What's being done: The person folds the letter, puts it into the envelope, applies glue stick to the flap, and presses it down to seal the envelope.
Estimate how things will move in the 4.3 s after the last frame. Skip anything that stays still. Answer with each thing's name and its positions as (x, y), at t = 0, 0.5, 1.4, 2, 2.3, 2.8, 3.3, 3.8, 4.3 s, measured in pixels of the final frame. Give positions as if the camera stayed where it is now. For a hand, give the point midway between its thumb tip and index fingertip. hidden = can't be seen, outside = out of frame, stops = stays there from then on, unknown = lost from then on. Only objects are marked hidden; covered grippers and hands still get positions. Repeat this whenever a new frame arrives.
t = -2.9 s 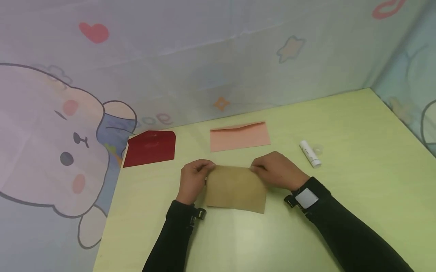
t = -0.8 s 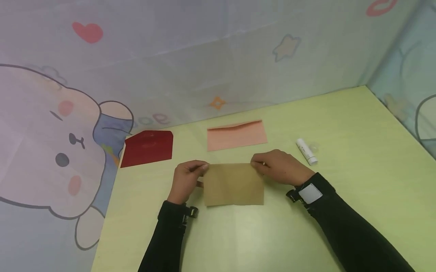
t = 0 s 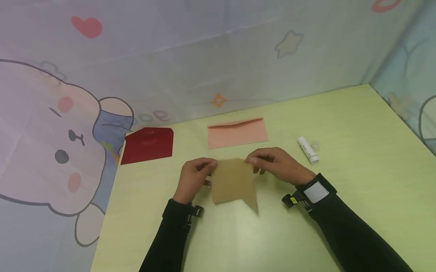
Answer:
tan letter paper: (234, 181) (243, 189) (242, 189) (233, 182) (240, 181) (236, 178) (239, 184) (244, 173) (249, 190)
left hand: (223, 161) (236, 165) (237, 166) (227, 162) (229, 161) (229, 162) (232, 165) (230, 162) (240, 170)
right hand: (252, 161) (242, 164) (240, 167) (254, 164) (246, 158) (246, 159) (246, 165) (250, 157) (244, 175)

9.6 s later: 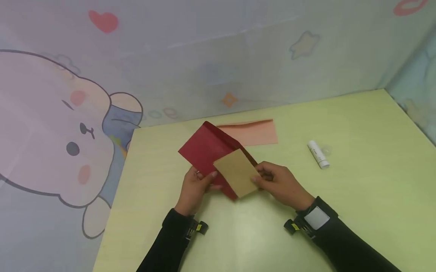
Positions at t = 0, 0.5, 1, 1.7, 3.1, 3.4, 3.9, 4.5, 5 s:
tan letter paper: (238, 173) (242, 158) (249, 145) (242, 149) (242, 151) (241, 153) (238, 153) stops
red envelope: (210, 155) (216, 161) (223, 163) (217, 161) (220, 160) (220, 161) stops
left hand: (220, 164) (225, 169) (228, 172) (224, 170) (223, 167) (223, 167) (224, 167) stops
right hand: (255, 175) (258, 160) (263, 149) (258, 155) (256, 155) (255, 157) (252, 158) (250, 158) (248, 160)

